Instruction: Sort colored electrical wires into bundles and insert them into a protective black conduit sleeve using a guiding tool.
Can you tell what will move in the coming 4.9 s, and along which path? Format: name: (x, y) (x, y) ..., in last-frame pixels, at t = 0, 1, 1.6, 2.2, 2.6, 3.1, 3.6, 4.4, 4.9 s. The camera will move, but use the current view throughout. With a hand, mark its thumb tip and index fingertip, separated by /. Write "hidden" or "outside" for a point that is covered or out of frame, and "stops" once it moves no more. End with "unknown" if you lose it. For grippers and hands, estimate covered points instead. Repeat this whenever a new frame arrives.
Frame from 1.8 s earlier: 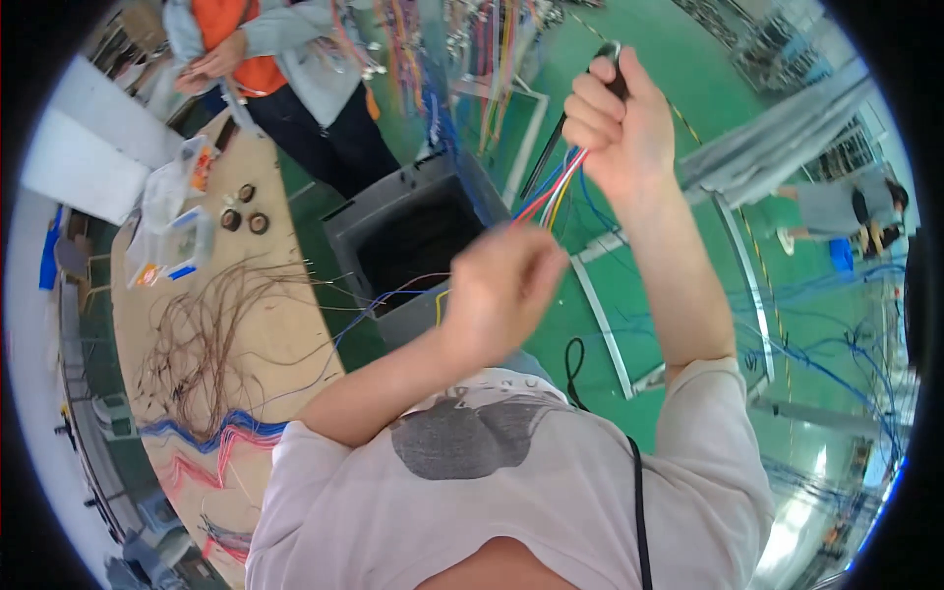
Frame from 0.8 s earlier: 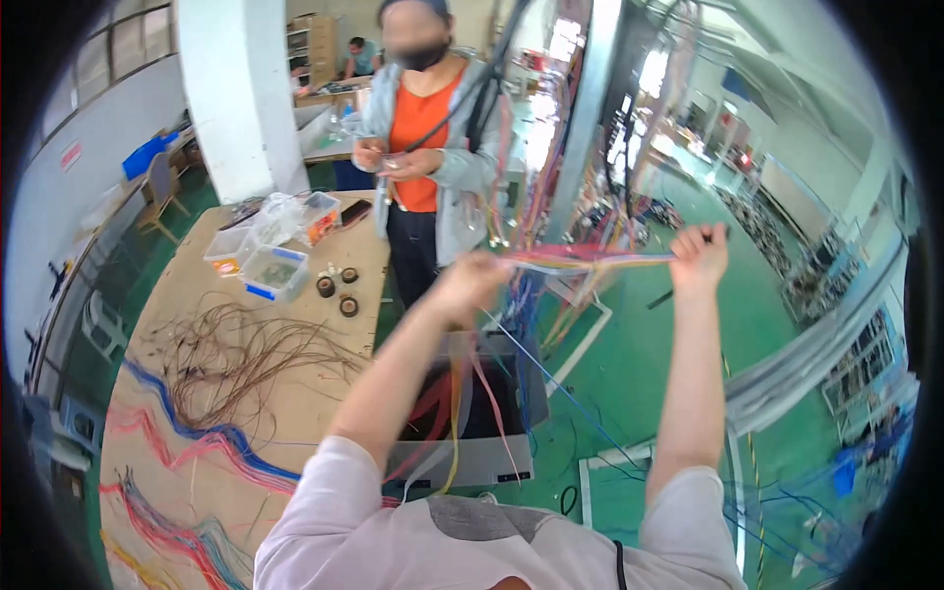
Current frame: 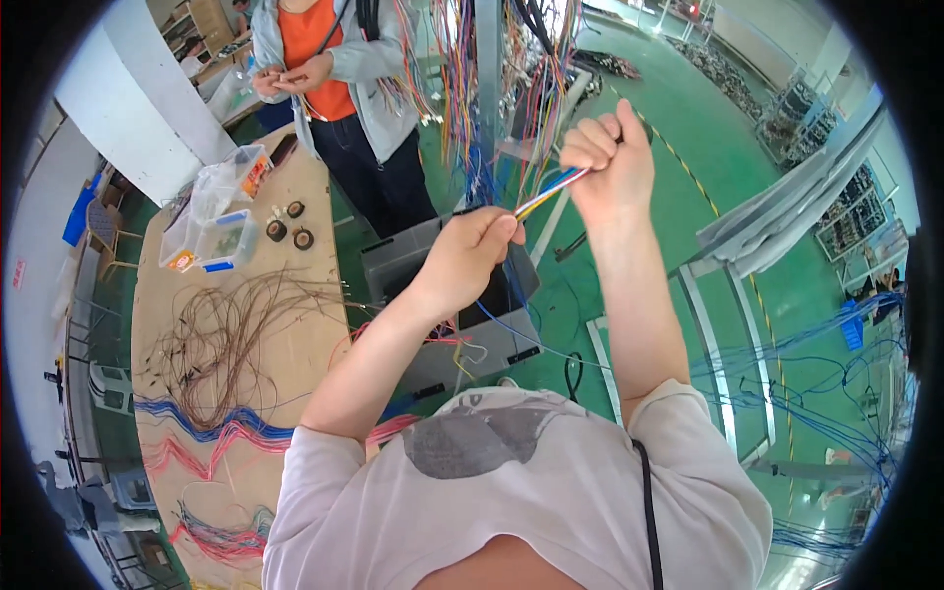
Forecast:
black conduit sleeve with colored wires: (578, 168) (617, 180) (593, 228) (585, 174) (471, 113) (498, 71) (431, 25) hidden outside
left hand: (511, 219)/(517, 245) (537, 258)/(542, 287) (550, 282)/(549, 308) (538, 256)/(550, 275) (528, 227)/(522, 207) (278, 155)/(288, 138) (136, 23)/(114, 54) outside/(418, 14) (369, 7)/(367, 16)
right hand: (624, 104)/(617, 140) (604, 160)/(601, 201) (621, 157)/(621, 197) (559, 166)/(553, 212) (667, 31)/(623, 76) (761, 220)/(750, 243) (727, 214)/(722, 226) outside (659, 171)/(673, 145)

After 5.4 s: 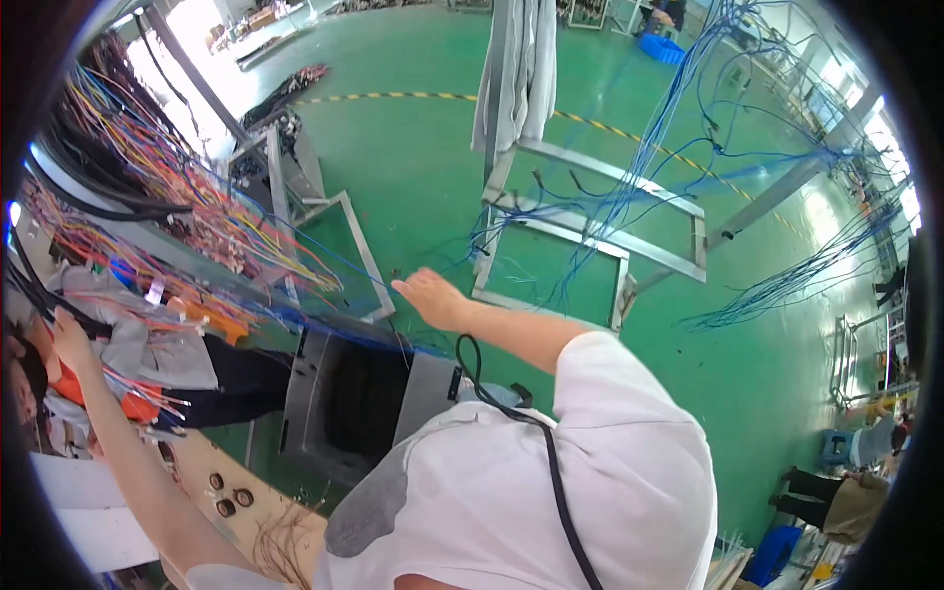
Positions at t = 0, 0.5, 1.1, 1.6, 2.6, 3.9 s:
long blue guide wire: (386, 283) (416, 288) (657, 303) (515, 97) (399, 184) (349, 397)
left hand: (60, 307)/(66, 313) (141, 255)/(130, 263) (395, 324)/(386, 321) (372, 123)/(368, 118) (233, 292)/(231, 299) (286, 403)/(284, 393)
right hand: (425, 286)/(415, 279) (439, 291)/(433, 284) (780, 244)/(805, 251) unknown

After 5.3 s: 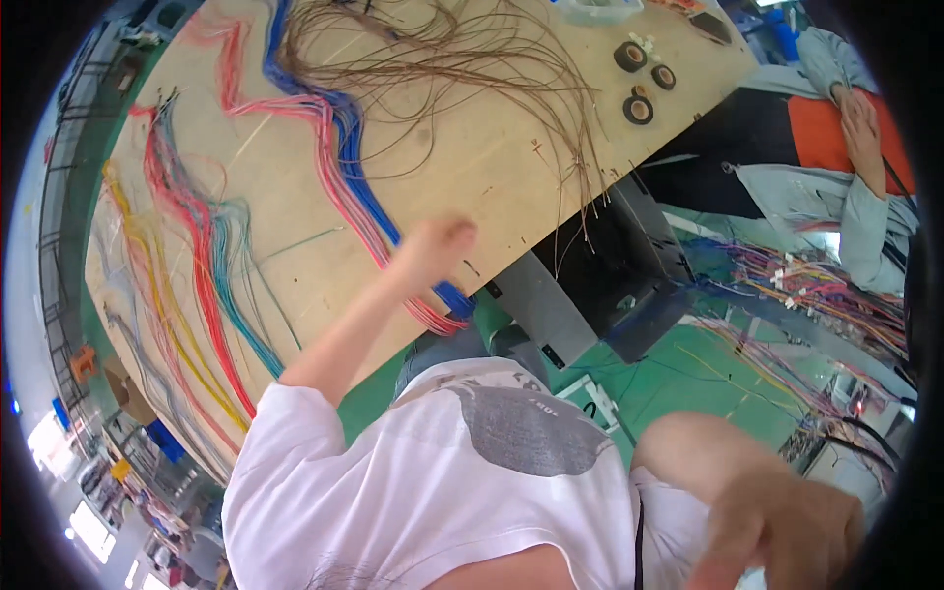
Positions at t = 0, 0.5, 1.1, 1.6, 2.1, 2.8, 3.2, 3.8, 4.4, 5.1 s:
gathered bunch of assorted colored wires: hidden hidden hidden (415, 93) (367, 54) (442, 123) (501, 50) (527, 51) (520, 106) (477, 192)
left hand: (471, 235)/(471, 232) (455, 83)/(464, 74) (398, 49)/(402, 44) (414, 99)/(409, 102) outside (428, 102)/(426, 106) (394, 80)/(395, 79) outside/(361, 4) (446, 19)/(443, 6) (451, 188)/(459, 184)

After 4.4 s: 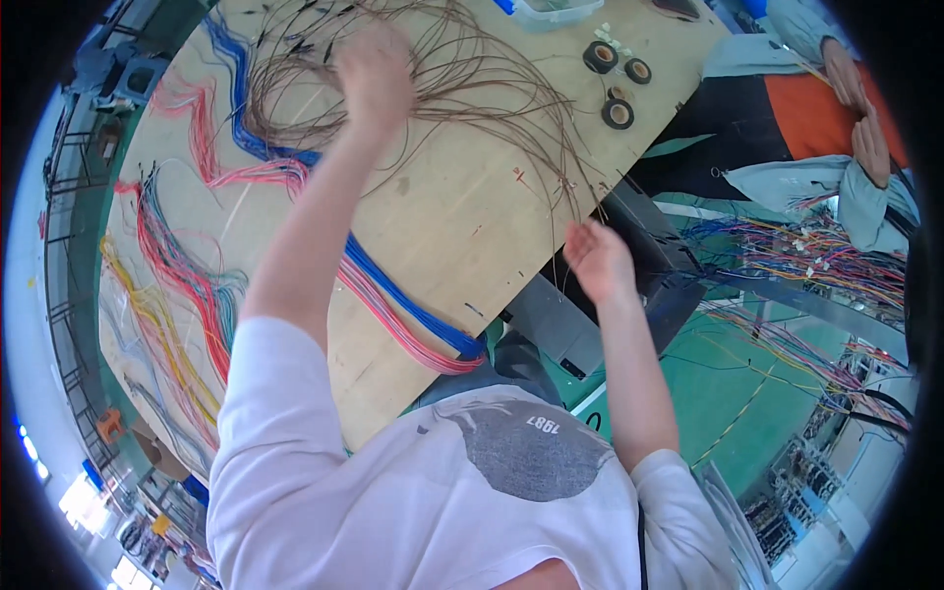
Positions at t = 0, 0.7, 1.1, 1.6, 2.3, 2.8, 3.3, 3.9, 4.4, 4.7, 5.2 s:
gathered bunch of assorted colored wires: (494, 140) (462, 261) (448, 229) (453, 286) (474, 308) (410, 372) (510, 366) (463, 370) (339, 262) (327, 265) (306, 388)
left hand: (398, 61)/(392, 47) (431, 276)/(439, 269) (369, 203)/(356, 180) (439, 359)/(437, 362) (420, 386)/(427, 383) (374, 343)/(390, 339) (511, 412)/(524, 410) (441, 389)/(463, 381) (330, 418)/(331, 413) (289, 412)/(282, 412) (313, 406)/(323, 407)
right hand: (596, 225)/(585, 223) (487, 207)/(488, 182) (549, 274)/(547, 274) (483, 334)/(483, 327) (481, 318)/(485, 330) (449, 418)/(452, 419) (499, 355)/(487, 371) (455, 359)/(443, 370) (331, 272)/(331, 249) (340, 281)/(349, 264) (314, 394)/(313, 391)

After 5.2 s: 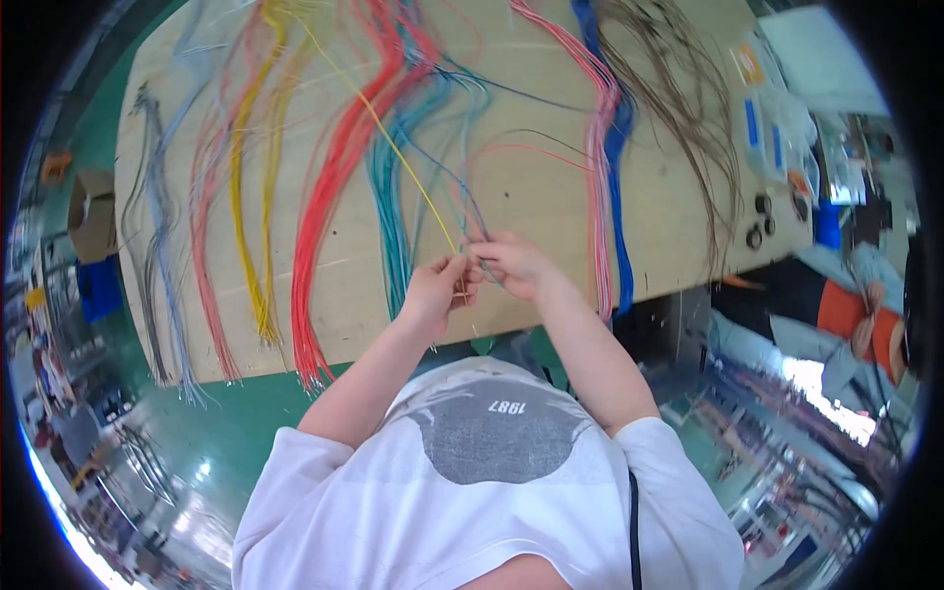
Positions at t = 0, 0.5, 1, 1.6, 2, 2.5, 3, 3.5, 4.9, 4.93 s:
gathered bunch of assorted colored wires: (469, 236) (440, 266) (447, 263) (375, 295) (371, 307) (366, 297) (357, 300) (378, 312) (393, 296) (405, 301)
left hand: (462, 260)/(470, 268) (431, 290)/(447, 299) (326, 304)/(320, 299) (322, 312)/(321, 316) (327, 299)/(323, 300) (336, 324)/(328, 325) (275, 296)/(275, 291) (196, 268)/(193, 266) (184, 233)/(190, 237) (194, 225)/(201, 232)
right hand: (473, 249)/(472, 245) (433, 282)/(439, 290) (439, 276)/(438, 293) (378, 297)/(372, 314) (365, 313)/(359, 321) (354, 301)/(353, 311) (353, 293)/(350, 314) (379, 322)/(373, 339) (401, 305)/(388, 322) (417, 308)/(402, 325)

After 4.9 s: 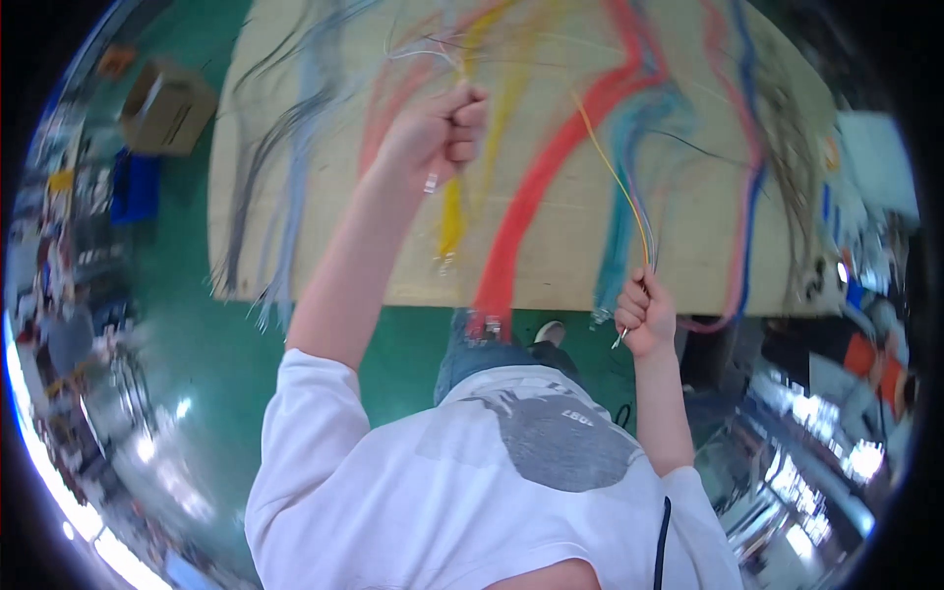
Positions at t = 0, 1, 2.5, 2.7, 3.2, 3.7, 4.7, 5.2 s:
long blue guide wire: hidden hidden hidden hidden hidden hidden (574, 522) (742, 350)
gathered bunch of assorted colored wires: (649, 260) (773, 263) (810, 398) (828, 395) (835, 373) (821, 367) (774, 343) (709, 324)
left hand: (460, 92)/(472, 102) (755, 288)/(751, 281) (801, 407)/(798, 398) (824, 403)/(815, 402) (833, 383)/(822, 384) (815, 370)/(805, 375) (772, 346)/(766, 348) (717, 333)/(707, 341)
right hand: (655, 269)/(644, 280) (771, 277)/(764, 283) (810, 416)/(811, 413) (839, 431)/(846, 420) (849, 399)/(852, 372) (828, 387)/(826, 377) (548, 545)/(543, 545) (696, 339)/(688, 338)

